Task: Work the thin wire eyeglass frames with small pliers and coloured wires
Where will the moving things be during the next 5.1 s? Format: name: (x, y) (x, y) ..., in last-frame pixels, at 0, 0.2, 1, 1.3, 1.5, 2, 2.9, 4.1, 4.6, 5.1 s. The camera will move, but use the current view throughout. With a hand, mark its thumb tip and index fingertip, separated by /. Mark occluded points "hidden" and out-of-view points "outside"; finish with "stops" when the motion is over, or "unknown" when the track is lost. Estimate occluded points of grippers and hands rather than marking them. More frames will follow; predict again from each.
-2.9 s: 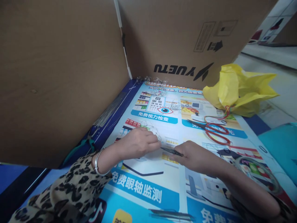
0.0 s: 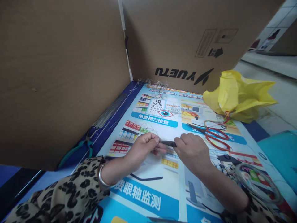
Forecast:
small yellow-handled pliers: (172, 144) (172, 144) (172, 144) (173, 145) (178, 143) (171, 150) (169, 151) (170, 155) (169, 159) (173, 150)
thin wire eyeglass frame piece: (159, 141) (159, 142) (159, 142) (160, 143) (160, 142) (159, 140) (158, 140) (159, 141) (157, 147) (158, 144)
left hand: (161, 138)/(160, 143) (162, 139)/(161, 144) (161, 142)/(159, 148) (162, 142)/(159, 148) (160, 141)/(158, 146) (156, 141)/(157, 145) (156, 143)/(158, 143) (155, 143)/(161, 142) (153, 146)/(159, 152) (154, 143)/(155, 148)
right hand: (177, 142)/(178, 146) (178, 142)/(179, 146) (174, 141)/(180, 146) (176, 143)/(178, 148) (178, 140)/(181, 145) (164, 151)/(170, 161) (162, 153)/(168, 166) (162, 158)/(170, 166) (161, 163)/(165, 173) (174, 148)/(176, 152)

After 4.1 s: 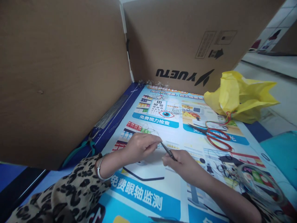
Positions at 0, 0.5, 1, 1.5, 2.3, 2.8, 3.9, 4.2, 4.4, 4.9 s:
small yellow-handled pliers: (171, 155) (170, 160) (174, 150) (172, 149) (172, 149) (173, 152) (174, 155) (176, 154) stops
thin wire eyeglass frame piece: (160, 141) (158, 147) (159, 145) (159, 147) (161, 145) (162, 146) (162, 148) stops
left hand: (156, 143)/(162, 143) (155, 147)/(161, 152) (155, 144)/(156, 148) (156, 147)/(155, 152) (160, 146)/(158, 150) (163, 145)/(161, 149) (161, 146)/(159, 152) (162, 149)/(161, 154) (162, 150)/(160, 155) (163, 147)/(162, 150)
right hand: (164, 158)/(172, 166) (163, 163)/(166, 173) (175, 149)/(177, 152) (176, 147)/(179, 150) (177, 147)/(177, 151) (171, 151)/(171, 155) (166, 157)/(172, 164) (168, 154)/(173, 159) (168, 155)/(171, 159) (176, 153)/(173, 153)

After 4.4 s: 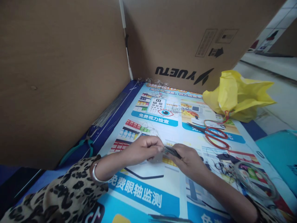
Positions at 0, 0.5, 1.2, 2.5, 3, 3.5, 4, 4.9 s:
small yellow-handled pliers: (175, 153) (175, 151) (171, 150) (171, 154) (170, 155) (170, 156) (173, 153) (169, 158)
thin wire eyeglass frame piece: (164, 147) (164, 147) (162, 142) (161, 149) (160, 151) (161, 151) (162, 146) (162, 144)
left hand: (162, 149)/(161, 154) (163, 145)/(162, 148) (162, 140)/(161, 145) (161, 142)/(159, 150) (161, 146)/(159, 152) (162, 146)/(159, 154) (156, 135)/(157, 140) (160, 143)/(161, 144)
right hand: (168, 154)/(170, 157) (175, 151)/(173, 151) (166, 150)/(169, 156) (175, 153)/(175, 156) (176, 153)/(175, 156) (176, 151)/(176, 156) (166, 155)/(168, 162) (163, 160)/(161, 176)

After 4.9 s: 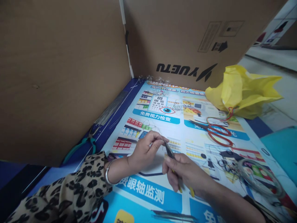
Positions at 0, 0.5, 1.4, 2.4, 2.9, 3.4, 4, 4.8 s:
small yellow-handled pliers: (171, 155) (178, 149) (175, 149) (171, 149) (172, 152) (172, 153) stops
thin wire eyeglass frame piece: (164, 142) (168, 146) (165, 137) (163, 136) (163, 138) (163, 139) stops
left hand: (162, 141)/(163, 142) (166, 146)/(168, 148) (161, 140)/(165, 140) (160, 141)/(164, 143) stops
right hand: (165, 157)/(163, 173) (167, 150)/(168, 161) (172, 147)/(169, 159) (169, 150)/(169, 163) (166, 155)/(174, 165) (168, 154)/(166, 164) (167, 154)/(166, 166) (167, 158)/(171, 166)

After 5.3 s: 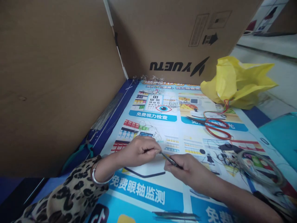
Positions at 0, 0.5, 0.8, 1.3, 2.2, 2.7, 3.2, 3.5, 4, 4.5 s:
small yellow-handled pliers: (173, 162) (173, 170) (173, 159) (173, 158) (175, 161) (176, 162) (178, 167) (175, 159) (189, 138) (170, 159)
thin wire eyeglass frame piece: (161, 152) (160, 162) (162, 147) (163, 146) (162, 151) (163, 154) (166, 160) (161, 141) (161, 135) (157, 138)
left hand: (157, 150)/(162, 155) (158, 158)/(161, 166) (159, 147)/(164, 150) (159, 147)/(165, 147) (157, 150)/(162, 154) (159, 153)/(163, 158) (165, 159)/(165, 165) (159, 140)/(158, 144) (156, 137)/(162, 135) (154, 136)/(155, 141)
right hand: (166, 165)/(177, 172) (168, 175)/(178, 184) (168, 164)/(177, 175) (167, 162)/(177, 174) (167, 163)/(175, 170) (170, 168)/(176, 173) (173, 176)/(183, 181) (170, 167)/(175, 172) (179, 139)/(176, 136) (167, 163)/(165, 155)

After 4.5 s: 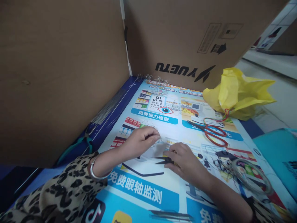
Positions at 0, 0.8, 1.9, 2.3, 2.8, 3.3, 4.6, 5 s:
small yellow-handled pliers: (169, 160) (178, 150) (174, 147) (173, 146) (172, 149) (172, 149) (174, 147) (170, 147)
thin wire eyeglass frame piece: (161, 138) (160, 140) (160, 142) (160, 143) (159, 145) (160, 145) (160, 140) (159, 138)
left hand: (158, 136)/(158, 141) (159, 137)/(158, 142) (158, 140)/(156, 145) (158, 141)/(156, 145) (159, 143)/(157, 147) (158, 143)/(156, 148) (158, 138)/(156, 142) (157, 138)/(154, 142)
right hand: (166, 164)/(164, 156) (181, 159)/(174, 145) (174, 147)/(172, 141) (174, 146)/(172, 140) (175, 147)/(171, 144) (174, 148)/(171, 145) (175, 149)/(173, 143) (174, 151)/(175, 147)

